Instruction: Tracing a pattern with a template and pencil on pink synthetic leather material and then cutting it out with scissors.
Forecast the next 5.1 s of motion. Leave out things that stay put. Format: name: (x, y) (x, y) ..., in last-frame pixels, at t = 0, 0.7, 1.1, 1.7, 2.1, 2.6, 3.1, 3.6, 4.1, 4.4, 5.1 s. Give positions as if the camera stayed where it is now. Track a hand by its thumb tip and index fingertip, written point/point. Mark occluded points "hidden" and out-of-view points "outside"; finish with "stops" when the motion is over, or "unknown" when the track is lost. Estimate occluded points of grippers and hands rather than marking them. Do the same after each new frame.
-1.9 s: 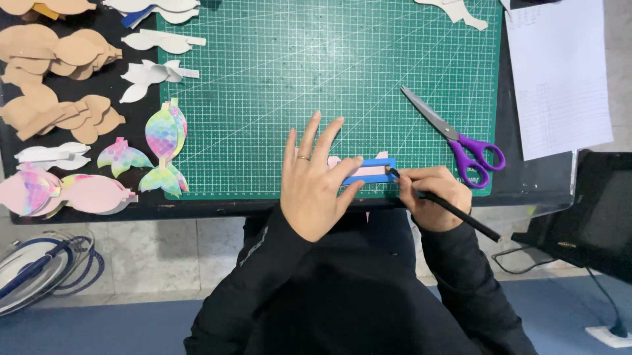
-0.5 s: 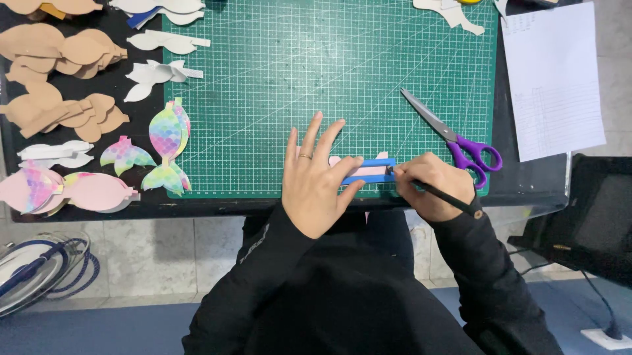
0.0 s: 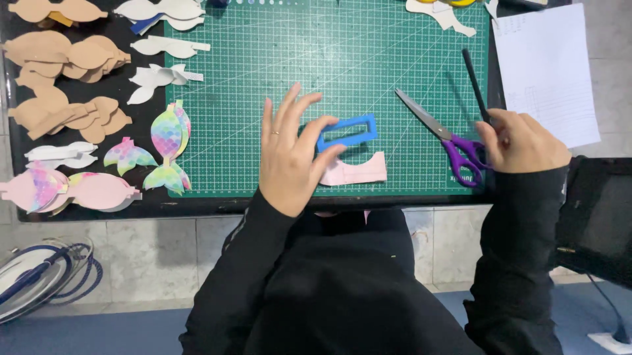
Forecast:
black pencil: (480, 99) (475, 112) stops
blue rectangular template: (347, 132) (338, 119) stops
purple-handled scissors: (444, 135) (447, 141) (473, 202) (389, 229) (384, 223) (385, 222) (387, 222) (386, 216) (429, 220) (463, 214) (454, 174)
notched pink leather piece: (341, 174) (342, 176) (359, 188) (383, 191) (382, 191) (382, 189) (380, 186) (377, 183) (312, 86) (292, 81) (292, 81)
small pink leather strip: hidden hidden hidden hidden hidden hidden hidden hidden (398, 166) (398, 166) (400, 194)
left hand: (346, 144)/(334, 125) (341, 186)/(319, 171) (354, 180)/(350, 179) (373, 182)/(372, 180) (373, 183)/(372, 178) (374, 181)/(375, 176) (377, 179)/(376, 175) (373, 178)/(372, 174) (317, 77)/(305, 67) (396, 178)/(377, 149) (396, 180)/(400, 152)
right hand: (478, 122)/(490, 115) (473, 177)/(471, 140) (446, 217)/(457, 206) (376, 275)/(379, 255) (368, 266)/(373, 248) (367, 261)/(376, 251) (367, 252)/(377, 249) (366, 242)/(375, 247) (400, 247)/(408, 245) (424, 236)/(430, 237) (419, 186)/(437, 189)

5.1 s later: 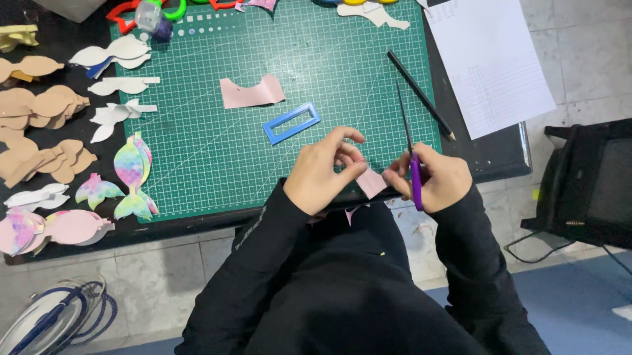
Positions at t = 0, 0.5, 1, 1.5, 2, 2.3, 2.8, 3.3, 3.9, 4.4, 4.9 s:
purple-handled scissors: (412, 153) (438, 157) (404, 208) (376, 211) stops
small pink leather strip: (370, 181) (374, 166) (361, 153) (365, 160) (366, 159) (367, 158) (368, 159) (368, 159) (364, 162) (369, 167) (368, 168)
left hand: (363, 169)/(361, 142) (379, 183)/(373, 169) (360, 165)/(360, 162) (365, 172)/(361, 171) (363, 171)/(361, 171) (365, 170)/(363, 170) (366, 170)/(364, 172) (369, 171)/(365, 173) (365, 163)/(363, 160) (369, 166)/(365, 167) (368, 167)/(366, 168)
right hand: (386, 171)/(403, 171) (386, 179)/(409, 182) (380, 244)/(381, 232) (355, 246)/(361, 233) (355, 245)/(361, 232) (354, 244)/(361, 232) (355, 241)/(363, 233) (354, 240)/(364, 236) stops

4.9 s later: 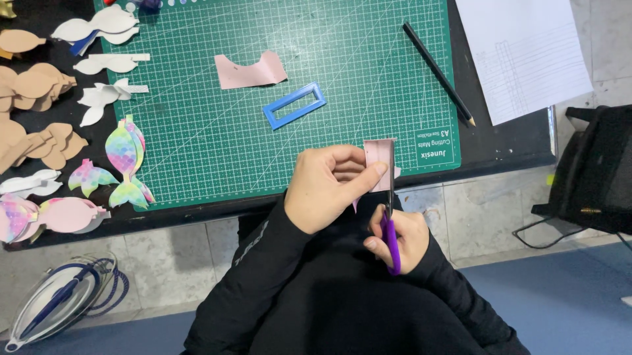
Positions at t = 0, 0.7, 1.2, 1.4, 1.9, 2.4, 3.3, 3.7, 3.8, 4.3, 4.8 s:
purple-handled scissors: (388, 209) (387, 210) (386, 211) (388, 211) (391, 210) (394, 206) (456, 197) (436, 163) (440, 157) (443, 155) (382, 206)
small pink leather strip: (379, 166) (378, 172) (379, 175) (382, 180) (384, 183) (388, 187) (370, 174) (369, 184) (369, 173) (385, 151) (371, 137)
left hand: (378, 166)/(376, 165) (380, 154)/(378, 151) (380, 156)/(379, 153) (383, 161)/(382, 158) (385, 165)/(385, 164) (390, 171)/(390, 168) (382, 161)/(381, 158) (387, 187)/(387, 180) (384, 181)/(381, 174) (380, 175)/(377, 168) (372, 161)/(368, 160)
right hand: (361, 240)/(376, 237) (360, 243)/(373, 236) (359, 244)/(373, 238) (362, 244)/(375, 237) (364, 243)/(378, 238) (366, 241)/(380, 235) (410, 225)/(414, 229) (387, 173)/(394, 171) (388, 172)/(393, 174) (394, 172)/(394, 172) (357, 248)/(362, 228)

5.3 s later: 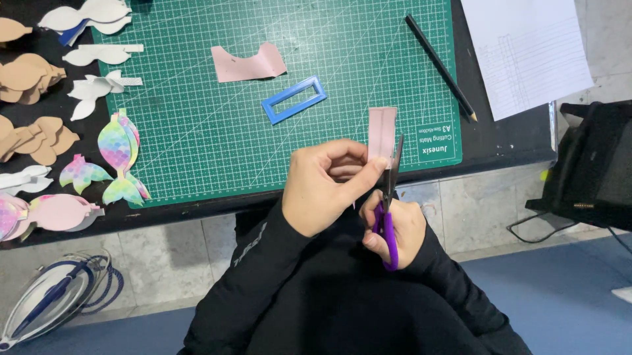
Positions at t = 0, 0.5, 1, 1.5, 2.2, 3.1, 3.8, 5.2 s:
small pink leather strip: (381, 137) (384, 139) (386, 139) (383, 141) (385, 149) (379, 152) (382, 157) (382, 168)
left hand: (382, 163)/(374, 163) (382, 165)/(376, 165) (386, 164)/(379, 165) (387, 160)/(381, 155) (384, 155)/(380, 153) (382, 149)/(377, 145) (383, 156)/(379, 152) (384, 154)/(381, 148)

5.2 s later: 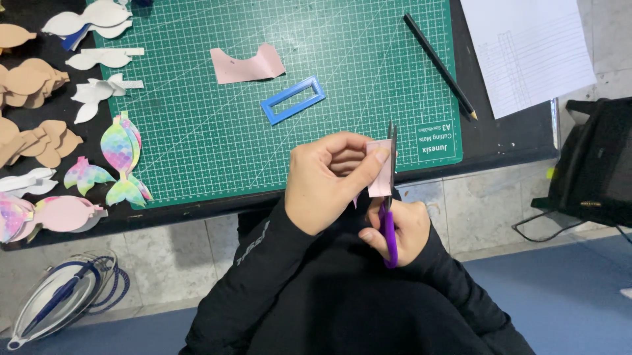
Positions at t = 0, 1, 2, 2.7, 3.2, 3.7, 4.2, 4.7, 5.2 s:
purple-handled scissors: (388, 199) (390, 194) (408, 188) (490, 195) (451, 168) (428, 176) (386, 206) stops
small pink leather strip: (379, 169) (383, 171) (371, 169) (414, 191) (403, 171) (382, 147) stops
left hand: (382, 155)/(378, 149) (384, 156)/(381, 152) (375, 155)/(374, 148) (423, 185)/(420, 184) (394, 179)/(392, 163) (372, 166)/(372, 162) stops
right hand: (359, 232)/(376, 227) (363, 225)/(378, 227) (401, 229)/(386, 228) (490, 241)/(443, 226) (401, 188)/(404, 190) (392, 210)/(393, 208) (358, 252)/(367, 229) (359, 246)/(368, 226) (361, 243)/(370, 228)

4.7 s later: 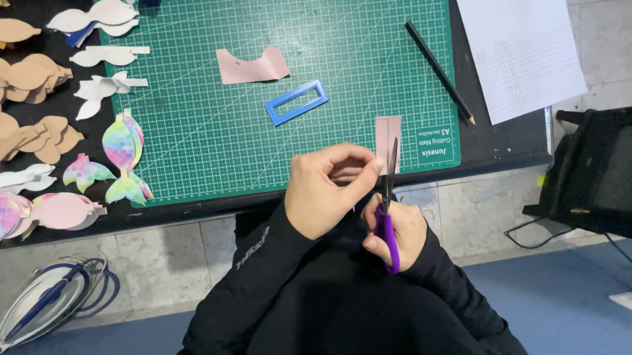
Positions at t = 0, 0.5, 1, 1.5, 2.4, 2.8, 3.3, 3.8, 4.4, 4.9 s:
small pink leather strip: (388, 144) (391, 143) (392, 143) (386, 145) (390, 149) (386, 152) (387, 156) (384, 158) (388, 166) (386, 165)
left hand: (376, 163)/(377, 162) (379, 162)/(379, 163) (379, 162)/(379, 163) (378, 154)/(376, 153) (382, 158)/(380, 157) (376, 149)/(374, 147) (377, 153)/(376, 151) (377, 147)/(374, 145) (380, 150)/(378, 150) (378, 147)/(377, 145)
right hand: (361, 244)/(369, 225) (362, 241)/(371, 227) (362, 240)/(373, 231) (360, 240)/(372, 233) (361, 236)/(374, 232) (360, 239)/(372, 232) (358, 236)/(372, 230) stops

